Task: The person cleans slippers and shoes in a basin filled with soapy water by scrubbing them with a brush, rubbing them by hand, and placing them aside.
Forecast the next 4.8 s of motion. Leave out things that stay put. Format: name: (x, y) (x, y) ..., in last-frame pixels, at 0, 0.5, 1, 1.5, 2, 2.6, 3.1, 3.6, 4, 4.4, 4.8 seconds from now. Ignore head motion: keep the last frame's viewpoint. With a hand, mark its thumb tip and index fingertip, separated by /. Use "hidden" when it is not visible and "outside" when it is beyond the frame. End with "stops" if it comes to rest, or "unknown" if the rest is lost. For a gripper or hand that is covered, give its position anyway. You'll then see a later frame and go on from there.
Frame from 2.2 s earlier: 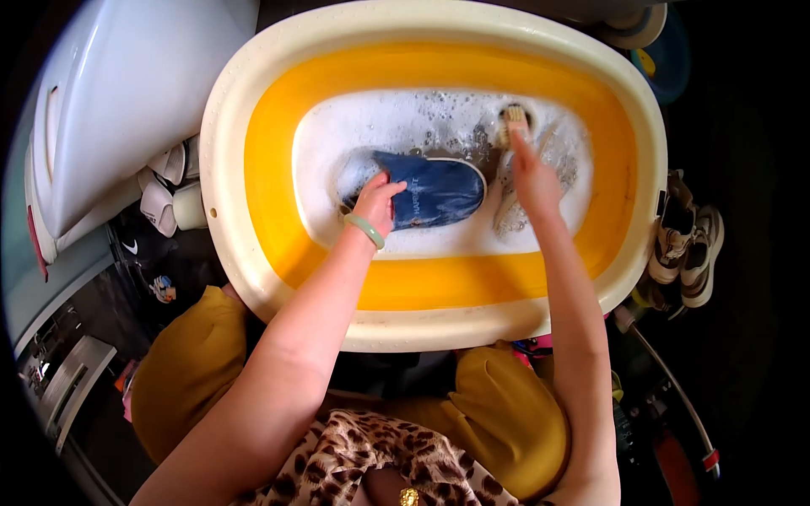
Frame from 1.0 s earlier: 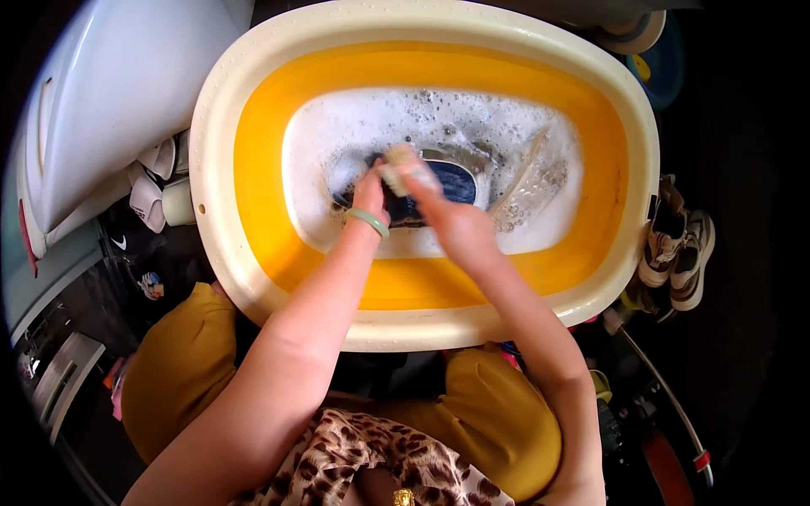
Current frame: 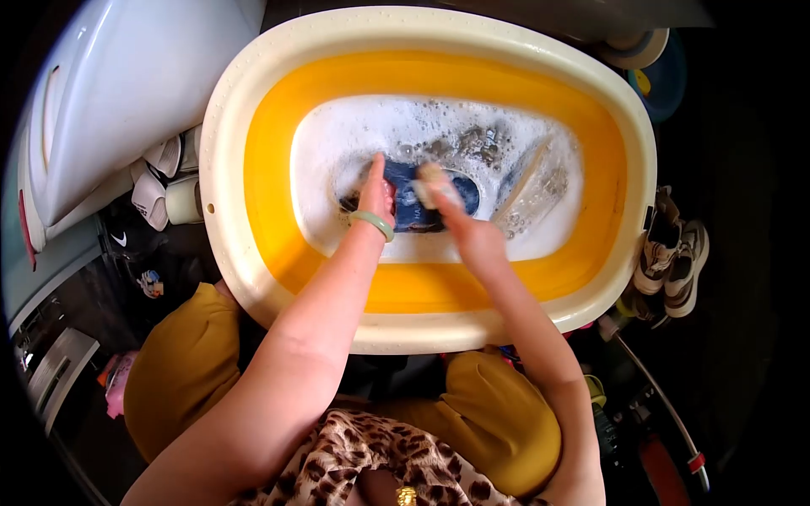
blue slipper with white sole: (410, 197) (412, 197) (414, 196) (418, 200) (397, 178) (406, 209) (406, 207) (403, 204) (407, 192) (406, 192) (405, 198)
pink scrub brush: (439, 191) (474, 197) (478, 208) (494, 156) (370, 163) (393, 154) (385, 150) (409, 164) (454, 208) (444, 205) (494, 165)
left hand: (368, 136)/(384, 145) (382, 141)/(384, 149) (378, 140)/(384, 152) (412, 173)/(415, 166) (391, 173)/(387, 149) (387, 171)/(381, 139) (386, 172)/(377, 138) (383, 171)/(373, 139) (383, 170)/(371, 144) (381, 170)/(372, 144) (393, 180)/(396, 168)
right hand: (436, 205)/(428, 182) (467, 209)/(458, 188) (479, 221)/(470, 197) (486, 171)/(485, 148) (384, 175)/(364, 148) (407, 160)/(383, 133) (396, 157)/(373, 137) (409, 181)/(400, 150) (445, 212)/(431, 186) (448, 216)/(432, 191) (487, 175)/(484, 152)

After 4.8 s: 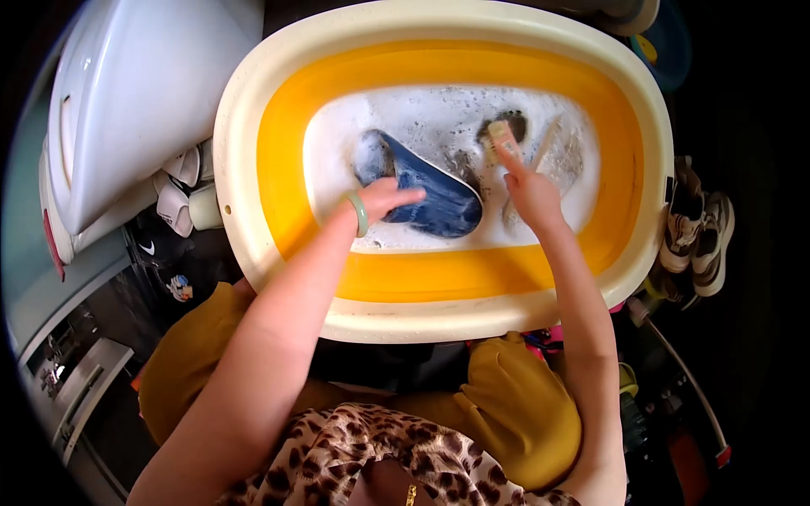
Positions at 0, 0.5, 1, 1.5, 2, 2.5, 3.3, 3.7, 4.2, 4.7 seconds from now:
blue slipper with white sole: (420, 186) (436, 170) (389, 149) (384, 164) (385, 154) (382, 161) (401, 164) (393, 156) stops
pink scrub brush: (506, 145) (532, 139) (438, 190) (407, 155) (406, 173) (484, 121) (491, 170) (439, 180) (457, 169) (415, 176)
left hand: (406, 168)/(409, 157) (405, 133)/(431, 129) (396, 140)/(389, 147) (360, 124)/(383, 128) (353, 126)/(378, 131) (355, 135)/(376, 143) (389, 167)/(383, 167) (393, 125)/(416, 136) (384, 119)/(413, 133) (337, 154)/(342, 155)
right hand: (500, 156)/(494, 134) (522, 146)/(524, 120) (442, 206)/(437, 172) (413, 173)/(396, 148) (412, 189)/(394, 164) (479, 134)/(468, 111) (488, 181)/(485, 153) (443, 191)/(432, 167) (465, 176)/(449, 154) (426, 173)/(403, 152)

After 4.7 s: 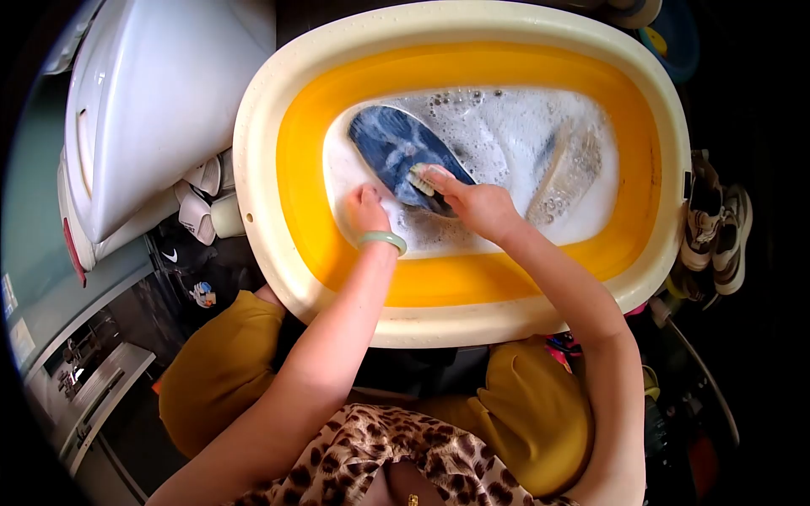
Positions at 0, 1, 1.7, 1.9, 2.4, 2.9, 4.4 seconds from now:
blue slipper with white sole: (408, 161) (405, 163) (442, 174) (430, 178) (425, 177) (424, 175) (405, 169)
pink scrub brush: (434, 181) (424, 172) (444, 185) (449, 188) (443, 198) (444, 198) (454, 230)
left hand: (356, 161)/(361, 161) (380, 130)/(410, 124) (399, 126)/(430, 128) (393, 134)/(430, 138) (387, 135)/(426, 136) (387, 140)/(429, 141) (371, 144)/(413, 136)
right hand: (444, 178)/(420, 157) (416, 155)/(407, 132) (450, 162)/(450, 157) (437, 193)/(429, 184) (432, 206)/(422, 184) (437, 202)/(428, 185) (461, 235)/(446, 203)

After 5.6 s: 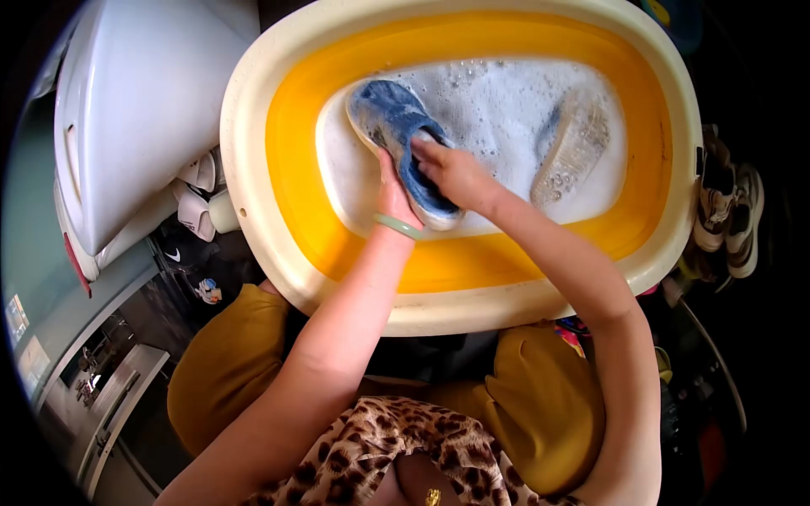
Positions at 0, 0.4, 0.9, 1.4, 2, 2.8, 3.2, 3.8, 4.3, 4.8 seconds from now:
blue slipper with white sole: (402, 149) (416, 149) (424, 152) (429, 160) (437, 153) (441, 159) (443, 157) (441, 158) (438, 149) (436, 157)
pink scrub brush: (423, 144) (521, 128) (428, 170) (502, 128) (420, 174) (469, 112) (475, 110) (479, 106) (412, 153) (433, 102)
left hand: (366, 128)/(414, 117) (408, 142)/(399, 125) (415, 174)/(375, 128) (400, 160)/(361, 126) (414, 168)/(388, 137) (420, 157)/(394, 124) (417, 162)/(392, 130) (419, 157)/(392, 129) (418, 162)/(393, 134) (415, 160)/(387, 130)
right hand: (411, 141)/(397, 118) (521, 151)/(511, 119) (446, 189)/(421, 163) (496, 149)/(493, 116) (432, 183)/(407, 161) (475, 119)/(463, 95) (485, 128)/(465, 101) (487, 111)/(480, 86) (437, 158)/(408, 133) (437, 106)/(421, 84)

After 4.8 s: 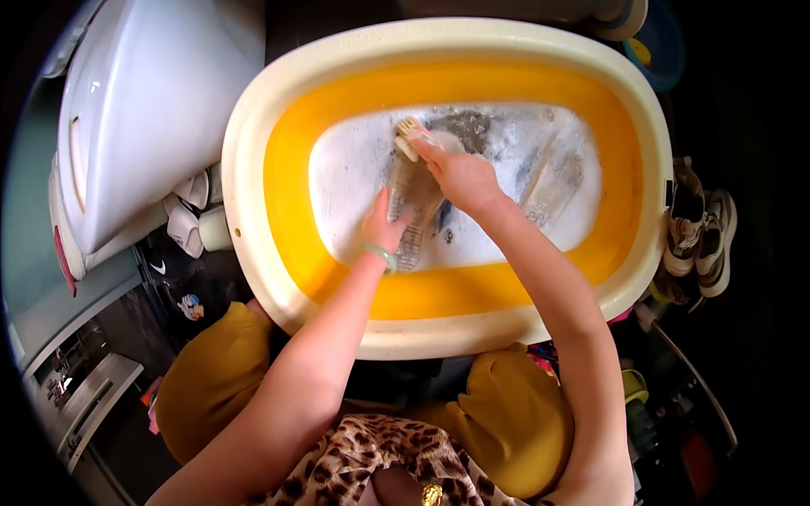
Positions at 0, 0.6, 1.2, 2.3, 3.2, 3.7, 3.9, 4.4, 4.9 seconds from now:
blue slipper with white sole: (416, 192) (406, 194) (426, 165) (394, 170) (391, 165) (388, 164) (400, 158) stops
pink scrub brush: (418, 140) (456, 171) (441, 193) (474, 169) (440, 167) (419, 166) (470, 145) (493, 148) (493, 148)
left hand: (397, 195)/(372, 165) (381, 184)/(378, 179) (394, 154)/(432, 154) (367, 163)/(394, 162) (383, 155)/(386, 154) (382, 156)/(382, 155) (388, 149)/(387, 152) (381, 152)/(380, 158) (380, 152)/(376, 157)
right hand: (422, 145)/(408, 123) (469, 186)/(463, 159) (451, 202)/(438, 178) (473, 180)/(463, 156) (457, 180)/(436, 158) (438, 179)/(415, 156) (484, 162)/(472, 137) (495, 173)/(477, 146) (497, 172)/(481, 145)

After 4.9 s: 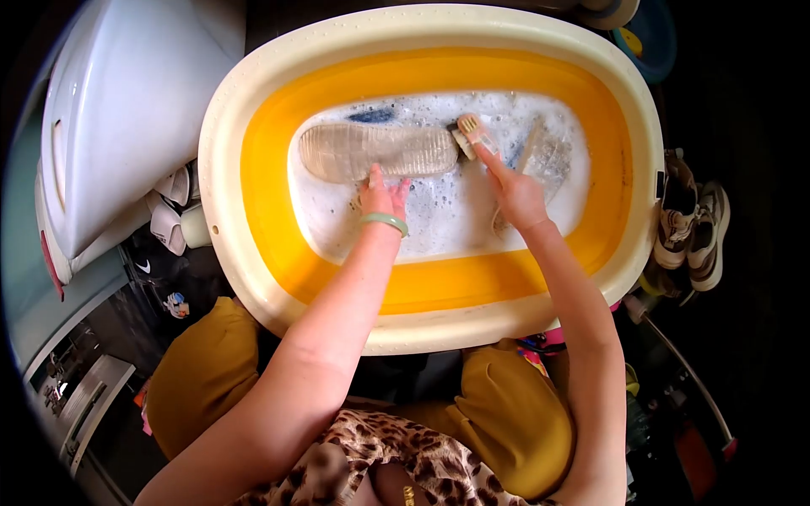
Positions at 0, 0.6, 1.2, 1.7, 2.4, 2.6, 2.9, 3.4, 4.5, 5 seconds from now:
blue slipper with white sole: (377, 149) (381, 145) (367, 171) (384, 179) (378, 179) (383, 184) (383, 177) hidden hidden (413, 194)
blue slipper with white sole: (540, 164) (540, 164) (540, 164) (540, 164) (492, 182) (500, 198) (473, 191) (372, 186) (380, 170) (340, 209)
pink scrub brush: (476, 138) (390, 161) (485, 160) (429, 171) stops
left hand: (362, 143)/(360, 148) (364, 141)/(367, 141) (357, 156)/(346, 147) (366, 167)/(348, 139) (371, 153)/(351, 118) (367, 152)/(360, 140) (365, 143)/(364, 139) (370, 110)/(337, 104) (378, 110)/(351, 108) (358, 148)/(345, 136)
right hand: (484, 162)/(467, 134) (417, 176)/(392, 152) (473, 172)/(469, 146) (544, 163)/(569, 144) (476, 155)/(486, 140) (501, 154)/(502, 140) (482, 138)/(474, 131) (408, 146)/(428, 125) (406, 106)/(416, 104) (365, 126)/(378, 126)

